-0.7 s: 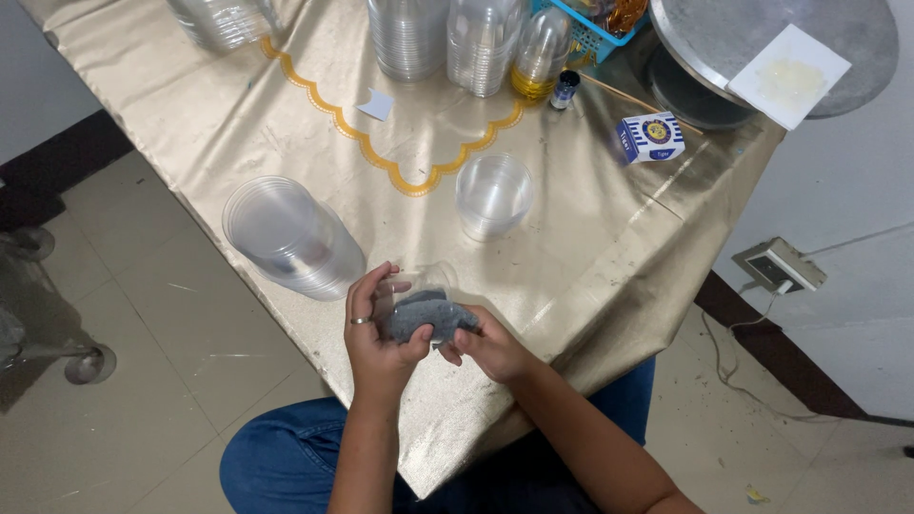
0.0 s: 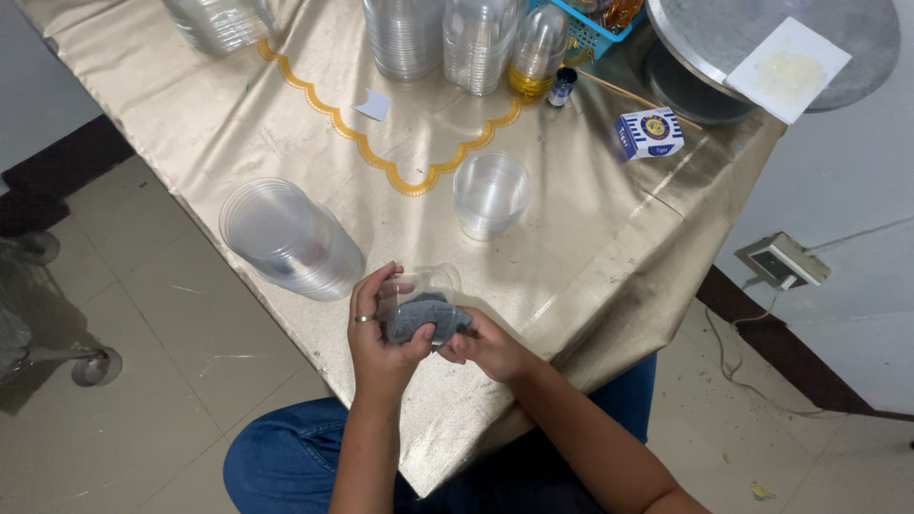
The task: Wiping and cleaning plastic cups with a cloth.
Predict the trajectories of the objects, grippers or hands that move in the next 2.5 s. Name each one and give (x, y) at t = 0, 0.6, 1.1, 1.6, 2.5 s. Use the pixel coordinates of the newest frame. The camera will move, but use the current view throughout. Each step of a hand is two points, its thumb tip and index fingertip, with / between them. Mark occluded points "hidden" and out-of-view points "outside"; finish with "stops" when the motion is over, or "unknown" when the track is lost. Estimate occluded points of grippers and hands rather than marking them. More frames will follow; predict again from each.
clear plastic cup: (418, 298) (418, 290) (423, 287) (426, 288) (437, 284)
gray cloth: (427, 318) (437, 302) (433, 301) (445, 299) (450, 296)
left hand: (440, 326)/(392, 265) (441, 329)/(365, 264) (435, 324)/(391, 268) (443, 330)/(394, 266) (451, 330)/(405, 264)
right hand: (457, 340)/(441, 344) (503, 288)/(434, 296) (469, 316)/(435, 305) (468, 307)/(444, 297) (464, 295)/(443, 290)

